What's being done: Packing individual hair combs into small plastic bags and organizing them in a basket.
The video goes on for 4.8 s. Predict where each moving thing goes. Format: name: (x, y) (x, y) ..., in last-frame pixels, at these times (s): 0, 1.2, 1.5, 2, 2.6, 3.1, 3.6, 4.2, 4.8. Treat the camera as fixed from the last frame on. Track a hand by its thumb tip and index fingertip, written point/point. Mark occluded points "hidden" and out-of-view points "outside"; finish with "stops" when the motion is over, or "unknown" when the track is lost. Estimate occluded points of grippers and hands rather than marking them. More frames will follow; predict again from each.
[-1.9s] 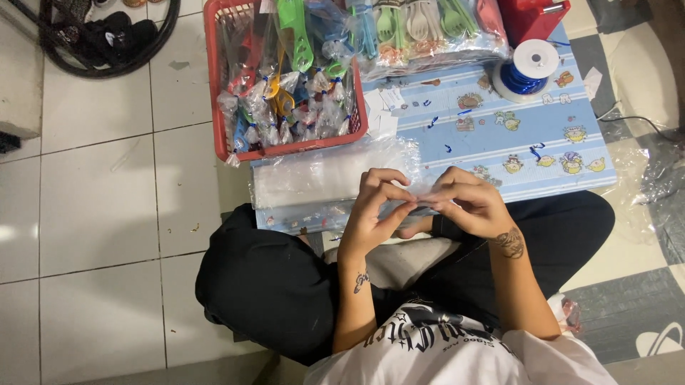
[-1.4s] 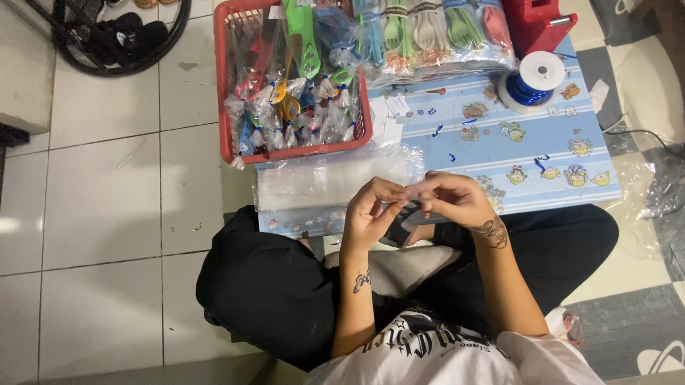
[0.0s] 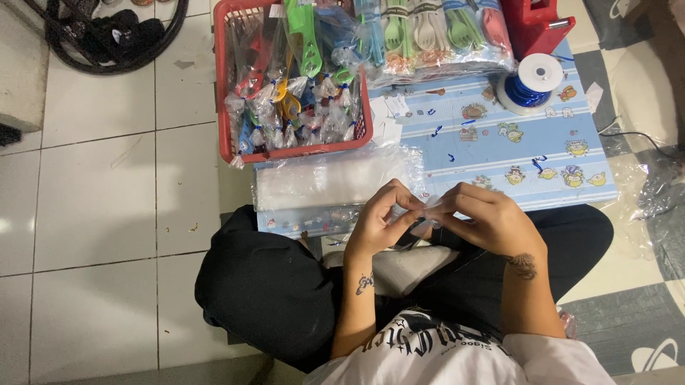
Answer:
black comb in a clear plastic bag: (412, 228) (417, 226) (414, 225) (424, 229) (440, 236) (432, 239) (428, 241) stops
left hand: (421, 210)/(417, 213) (424, 218)/(421, 221) (423, 213)/(417, 218) (427, 218)/(421, 225) (453, 242)/(454, 236) (449, 240)/(441, 241) (444, 242)/(436, 243) stops
right hand: (437, 212)/(442, 213) (434, 210)/(437, 189) (432, 215)/(430, 212) (439, 210)/(441, 209) (502, 191)/(507, 191) (442, 133)/(443, 122) (371, 136)/(373, 127) (393, 127)/(395, 121) (436, 120)/(435, 111)

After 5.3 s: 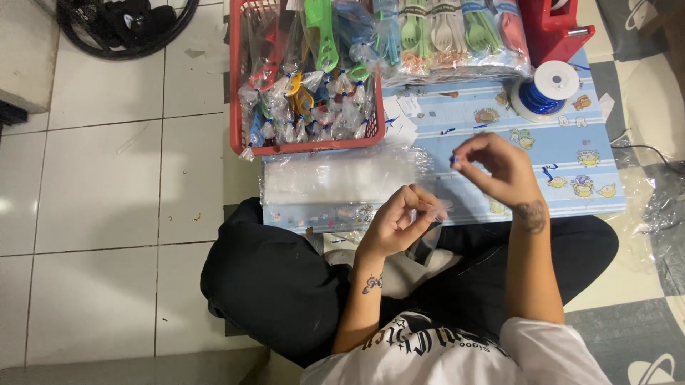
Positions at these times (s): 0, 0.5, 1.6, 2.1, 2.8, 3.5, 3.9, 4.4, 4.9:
black comb in a clear plastic bag: (426, 237) (418, 243) (424, 218) (416, 227) (410, 228) (414, 233) (418, 234) (422, 221) (420, 216)
blue twist tie: (453, 159) (447, 217) (453, 205) (449, 212) (444, 210) (436, 219) (432, 216) (435, 201) (433, 197)
left hand: (431, 217)/(423, 216) (431, 213)/(427, 210) (441, 208)/(441, 207) (438, 208)/(435, 207) (434, 204)/(427, 205) (409, 203)/(401, 202) (423, 208)/(416, 213) (426, 209)/(424, 204) (425, 200)/(422, 200)
right hand: (454, 169)/(456, 158) (453, 216)/(453, 216) (461, 206)/(469, 200) (453, 213)/(461, 209) (447, 210)/(453, 206) (445, 224)/(443, 222) (440, 217)/(438, 215) (442, 200)/(442, 196) (440, 193)/(443, 191)

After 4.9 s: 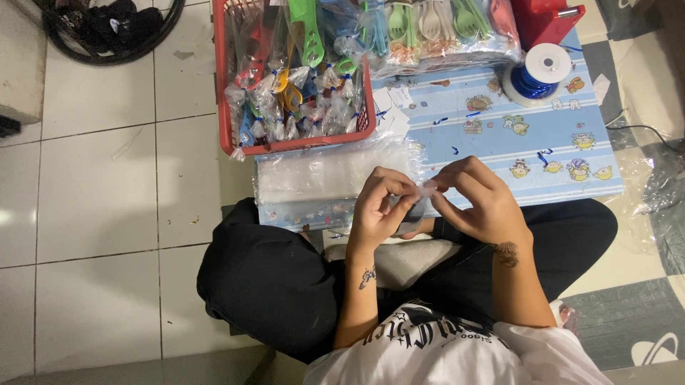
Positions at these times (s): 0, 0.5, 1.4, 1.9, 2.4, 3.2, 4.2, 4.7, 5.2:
black comb in a clear plastic bag: (413, 212) (412, 214) (404, 215) (399, 219) (417, 219) (421, 231) (400, 245) (405, 249) (414, 240)
blue twist tie: (422, 194) (418, 190) (412, 194) (412, 196) (428, 203) hidden hidden (410, 202) (417, 202)
left hand: (417, 195)/(415, 195) (416, 193)/(416, 191) (406, 193)/(407, 197) (410, 193)/(406, 200) (422, 205)/(418, 200) (432, 226)/(425, 221) (402, 205)/(395, 206) (403, 200)/(395, 200) (414, 209)/(410, 213)
right hand: (432, 188)/(435, 186) (432, 184)/(436, 191) (421, 192)/(418, 190) (417, 194)/(414, 190) (440, 202)/(445, 198) (469, 234)/(440, 215) (418, 211)/(407, 214) (420, 203)/(417, 200) (427, 199)/(425, 198)

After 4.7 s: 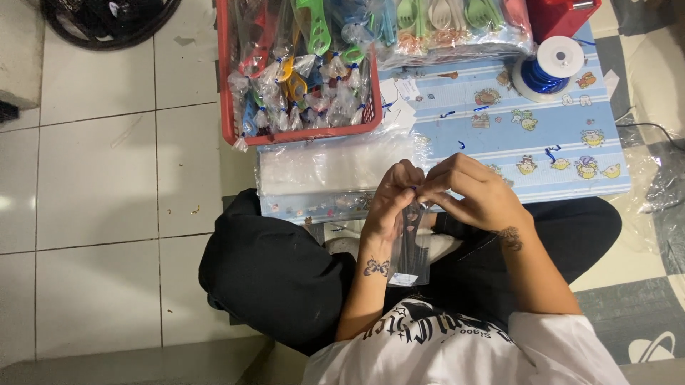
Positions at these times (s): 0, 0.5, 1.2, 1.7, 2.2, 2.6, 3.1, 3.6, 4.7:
black comb in a clear plastic bag: (410, 241) (420, 232) (423, 224) (425, 243) (441, 233) (424, 235) (414, 213) (420, 213) (440, 253)
blue twist tie: (416, 192) (424, 193) (415, 199) hidden hidden hidden (427, 199) (430, 196) hidden
left hand: (409, 190)/(401, 191) (421, 200)/(417, 204) (424, 202)/(419, 205) (438, 227)/(435, 225) (433, 225)/(446, 207) (426, 220)/(426, 216) (426, 200)/(431, 198) (427, 199)/(438, 195) (452, 235)/(448, 232)
right hand: (427, 194)/(424, 191) (434, 191)/(432, 189) (436, 192)/(426, 198) (452, 223)/(446, 228) (461, 227)/(435, 213) (448, 225)/(433, 216) (431, 205)/(437, 196) (433, 199)/(437, 194) (474, 240)/(464, 220)

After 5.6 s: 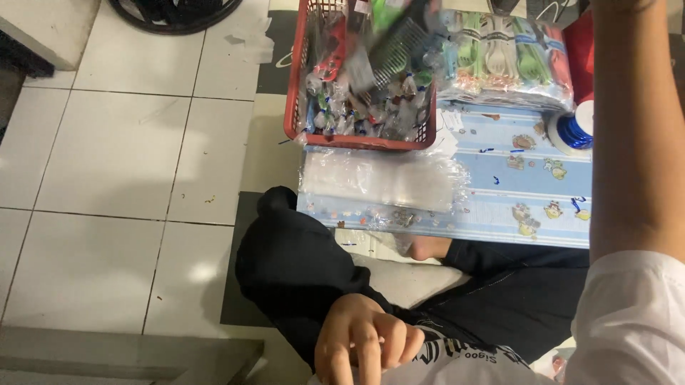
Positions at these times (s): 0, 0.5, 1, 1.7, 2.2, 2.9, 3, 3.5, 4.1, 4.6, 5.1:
clear plastic bag: hidden hidden hidden (383, 174) (390, 176) (474, 203) (479, 208) (486, 243) (484, 236) (495, 254) (490, 251)
red comb: (333, 48) (333, 48) (333, 48) (333, 48) (333, 48) (333, 48) (333, 48) (333, 48) (333, 48) (333, 48) (364, 102)
left hand: outside (347, 372)/(344, 376) (344, 327)/(339, 329) (359, 384)/outside (445, 262)/(460, 283) (436, 176)/(457, 168) (443, 179)/(462, 184) (490, 250)/(500, 241) (352, 179)/(361, 169) (360, 111)/(371, 105) (366, 131)/(354, 120)

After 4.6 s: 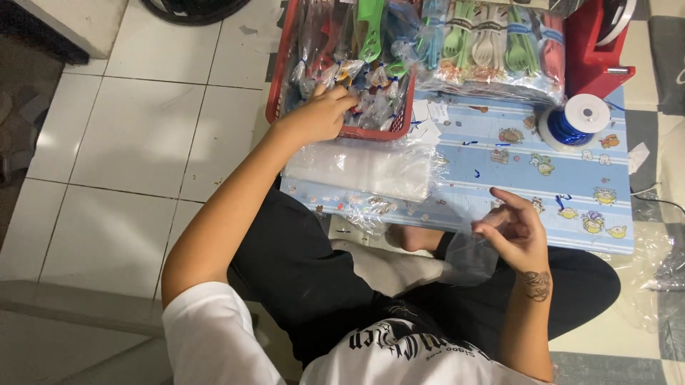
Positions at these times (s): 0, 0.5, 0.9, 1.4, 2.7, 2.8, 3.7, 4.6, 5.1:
clear plastic bag: (469, 255) (465, 252) (427, 236) (414, 248) (414, 213) (404, 213) (391, 207) (376, 205) (372, 206)
red comb: (326, 41) (338, 103) (380, 140) (365, 165) (531, 98) (539, 105) (557, 146) (540, 145) (521, 116)
left hand: (340, 112)/(353, 106) (340, 132)/(326, 121) (379, 133)/(353, 146) (352, 127)/(340, 113) (412, 188)/(410, 188) (412, 191)/(405, 188) (413, 177)/(403, 179) (405, 160)/(422, 153) (410, 159)/(425, 152)
right hand: (478, 227)/(496, 190) (470, 229)/(482, 193) (440, 235)/(449, 184) (405, 230)/(399, 186) (454, 182)/(447, 176) (458, 179)/(451, 165) (450, 174)/(430, 145) (445, 180)/(428, 153) (432, 170)/(425, 128)

